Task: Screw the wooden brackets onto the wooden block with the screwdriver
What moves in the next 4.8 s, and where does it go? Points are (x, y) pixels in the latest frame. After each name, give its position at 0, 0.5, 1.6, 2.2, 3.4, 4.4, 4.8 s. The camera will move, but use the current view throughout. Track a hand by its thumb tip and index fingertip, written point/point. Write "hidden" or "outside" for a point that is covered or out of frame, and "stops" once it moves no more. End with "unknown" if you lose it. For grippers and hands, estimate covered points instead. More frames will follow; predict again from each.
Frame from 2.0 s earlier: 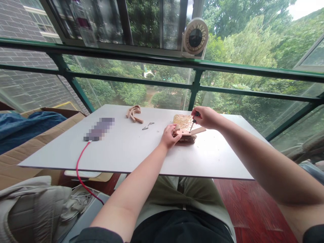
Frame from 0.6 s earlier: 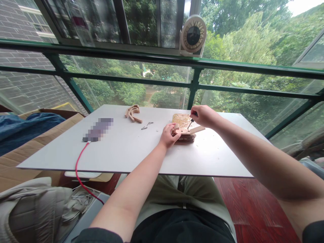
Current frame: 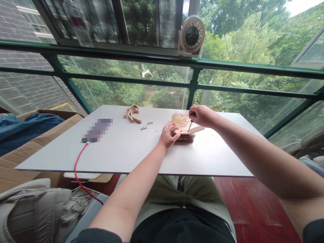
left hand: (178, 134)/(177, 130) (178, 134)/(178, 130) (179, 134)/(178, 130) (179, 134)/(177, 130) (190, 127)/(189, 126) (189, 127)/(190, 129) (190, 128)/(190, 130)

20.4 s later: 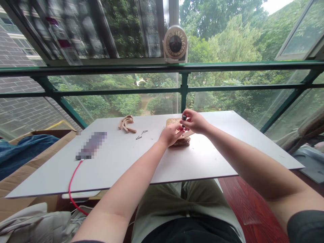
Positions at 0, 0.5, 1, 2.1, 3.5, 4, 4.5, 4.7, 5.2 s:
left hand: (183, 131)/(183, 131) (183, 130)/(183, 132) (183, 131)/(183, 128) (165, 124)/(172, 128) (175, 138)/(173, 136) stops

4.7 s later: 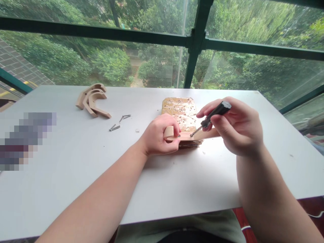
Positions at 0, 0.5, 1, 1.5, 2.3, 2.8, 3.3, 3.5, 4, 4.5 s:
right hand: (213, 117)/(207, 118) (209, 117)/(214, 120) (209, 119)/(216, 104) (216, 118)/(214, 107) (209, 121)/(216, 111) (210, 118)/(216, 109) (210, 117)/(215, 109) (209, 118)/(214, 110) (207, 119)/(213, 111) (204, 120)/(210, 112)

